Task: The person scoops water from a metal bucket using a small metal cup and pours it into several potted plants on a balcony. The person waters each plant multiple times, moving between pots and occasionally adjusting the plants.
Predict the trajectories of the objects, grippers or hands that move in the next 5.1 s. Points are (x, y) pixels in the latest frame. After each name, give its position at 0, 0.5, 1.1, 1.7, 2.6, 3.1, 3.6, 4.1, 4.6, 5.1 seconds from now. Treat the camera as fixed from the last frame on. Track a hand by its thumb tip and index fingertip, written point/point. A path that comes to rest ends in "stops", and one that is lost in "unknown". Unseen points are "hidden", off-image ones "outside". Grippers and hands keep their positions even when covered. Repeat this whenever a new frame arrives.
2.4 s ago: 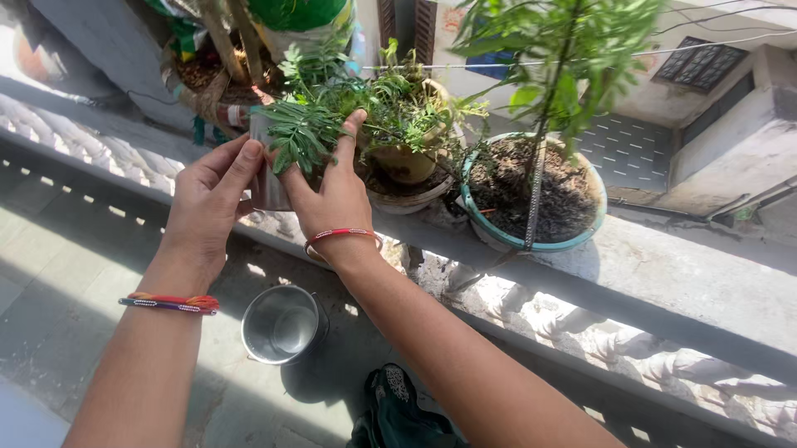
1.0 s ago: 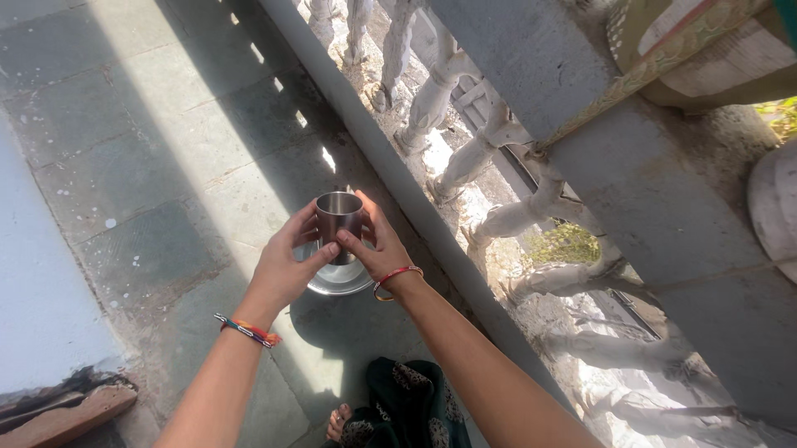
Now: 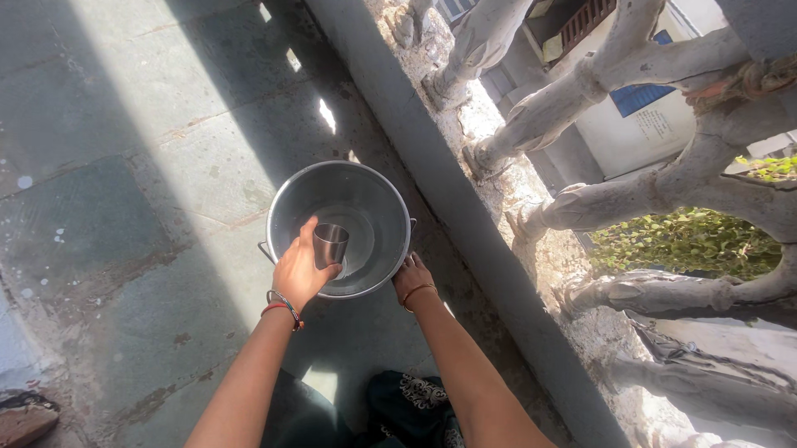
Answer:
small steel cup: (329, 245) (333, 261) (294, 287) (266, 447) hidden hidden hidden hidden hidden hidden
steel bucket with wire handle: (339, 229) (341, 233) (302, 270) outside hidden hidden hidden hidden hidden hidden
left hand: (340, 270)/(311, 218) (333, 276)/(319, 235) (266, 271)/(253, 282) outside unknown
right hand: (401, 284)/(393, 264) (389, 352)/(401, 340) (321, 257)/(350, 264) (315, 431)/(364, 422) unknown

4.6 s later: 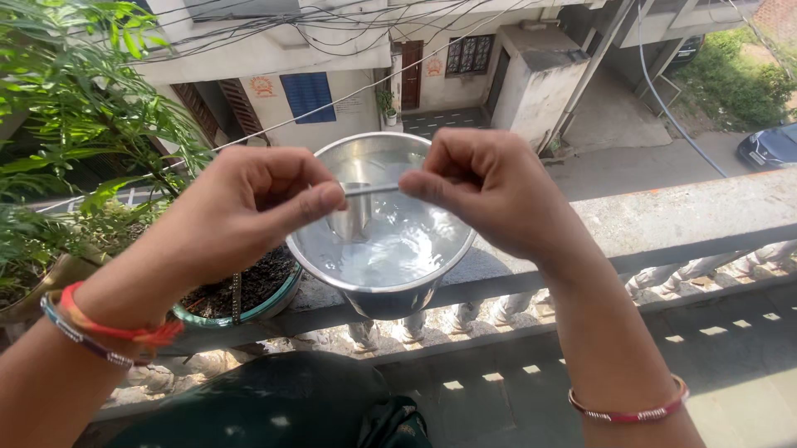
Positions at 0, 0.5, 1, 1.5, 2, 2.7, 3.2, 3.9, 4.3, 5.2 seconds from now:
small steel cup: (350, 213) (336, 200) (325, 193) (351, 204) (345, 218) (258, 212) (160, 196) (124, 227) (131, 211) (162, 198)
left hand: (332, 208)/(334, 219) (363, 356)/(368, 346) (347, 181)/(332, 160) (352, 216)/(355, 208) (351, 223)/(341, 212) (241, 215)/(245, 171) (156, 215)/(171, 186) (148, 225)/(157, 222) (151, 208)/(165, 200) (173, 179)/(180, 179)
right hand: (411, 194)/(442, 208) (357, 279)/(361, 269) (338, 285)/(345, 278) (338, 288)/(347, 281) (333, 252)/(375, 193) (247, 227)/(293, 177) (176, 225)/(207, 169) (140, 244)/(179, 198) (155, 221)/(173, 194) (187, 196)/(203, 173)

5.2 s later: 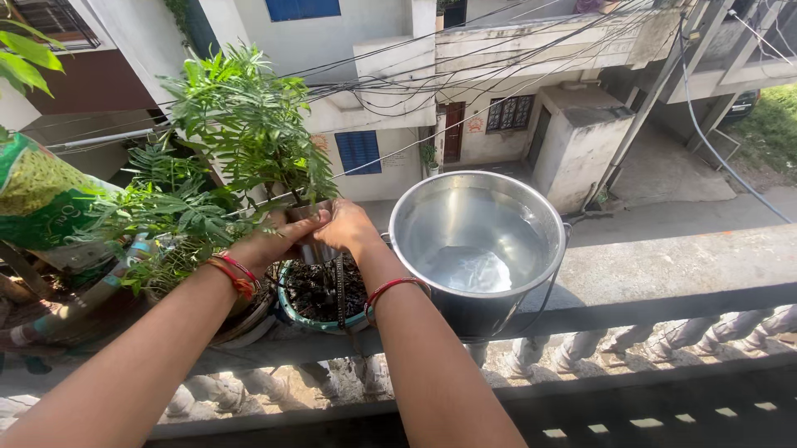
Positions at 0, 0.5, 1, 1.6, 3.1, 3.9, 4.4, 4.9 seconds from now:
small steel cup: (311, 231) (312, 227) (314, 227) (310, 229) (300, 226) (294, 231) (293, 233) (300, 237)
left hand: (325, 217)/(317, 218) (322, 208)/(317, 211) (325, 211)/(320, 217) (325, 208)/(317, 224) (310, 203)/(306, 227) (305, 207)/(297, 240) (302, 204)/(303, 235) (302, 203)/(305, 233)
right hand: (314, 233)/(324, 215) (319, 232)/(325, 215) (326, 199)/(319, 206) (318, 233)/(334, 215) (291, 222)/(309, 223) (281, 227)/(300, 230) (310, 239)/(293, 236) (286, 224)/(303, 234)

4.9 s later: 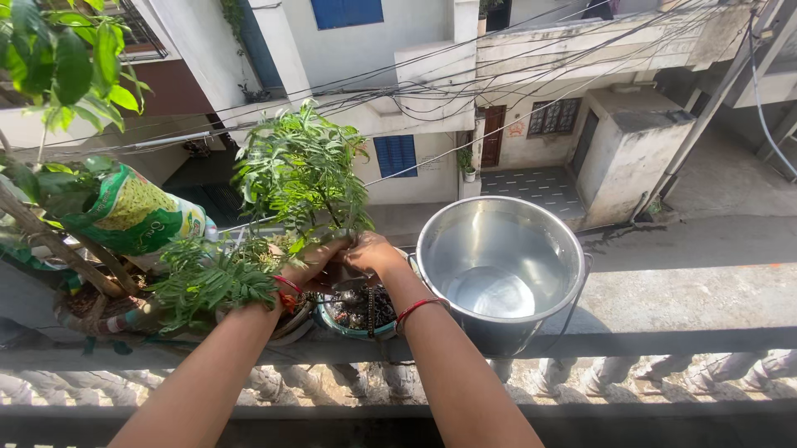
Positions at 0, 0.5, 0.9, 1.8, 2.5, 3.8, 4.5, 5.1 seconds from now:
small steel cup: (341, 261) (348, 265) (353, 265) (347, 272) (358, 259) (357, 262) (375, 253) (490, 246)
left hand: (344, 235)/(345, 255) (350, 232)/(348, 259) (356, 236)/(355, 249) (347, 222)/(355, 245) (355, 222)/(356, 249) (358, 221)/(361, 253) (371, 216)/(373, 241) (480, 251)/(455, 220)
right hand: (330, 252)/(344, 257) (339, 247)/(355, 252) (351, 254)/(355, 250) (345, 253)/(350, 248) (358, 249)/(355, 247) (366, 248)/(361, 248) (363, 236)/(374, 235) (474, 251)/(496, 235)

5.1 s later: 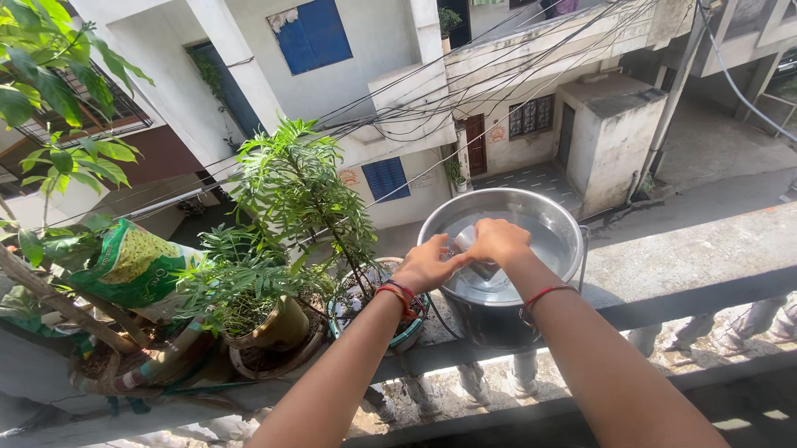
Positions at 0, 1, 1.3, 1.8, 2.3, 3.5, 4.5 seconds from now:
small steel cup: (474, 253) (412, 221) (301, 228) (125, 240) (159, 287) (197, 256) (203, 250)
left hand: (465, 257)/(440, 234) (430, 253)/(405, 219) (328, 261)/(296, 232) (155, 266)/(129, 251) (172, 311)/(161, 290) (198, 283)/(199, 262) (208, 275)/(206, 264)
right hand: (461, 259)/(480, 242) (407, 237)/(425, 196) (290, 253)/(314, 205) (102, 268)/(155, 225) (140, 300)/(173, 287) (180, 265)/(229, 249) (190, 254)/(235, 243)

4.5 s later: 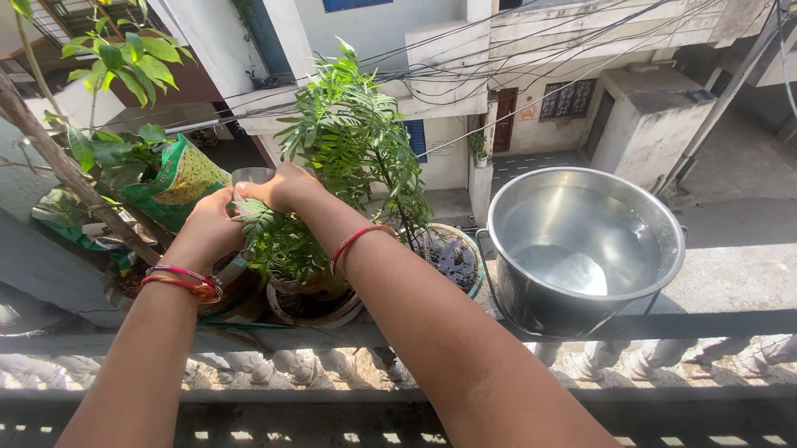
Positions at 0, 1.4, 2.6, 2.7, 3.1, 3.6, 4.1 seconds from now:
small steel cup: (253, 188) (264, 190) (264, 201) (264, 205) (270, 208) stops
left hand: (261, 217)/(257, 204) (272, 212)/(269, 210) (267, 223)/(259, 209) (266, 225)/(259, 211) (272, 229)/(258, 213) (269, 227)/(252, 209) (278, 225)/(263, 208)
right hand: (240, 191)/(282, 186) (253, 187)/(291, 186) (251, 201)/(292, 200) (250, 203)/(291, 199) (259, 208)/(291, 208) (261, 206)/(289, 211) (266, 208)/(300, 208)

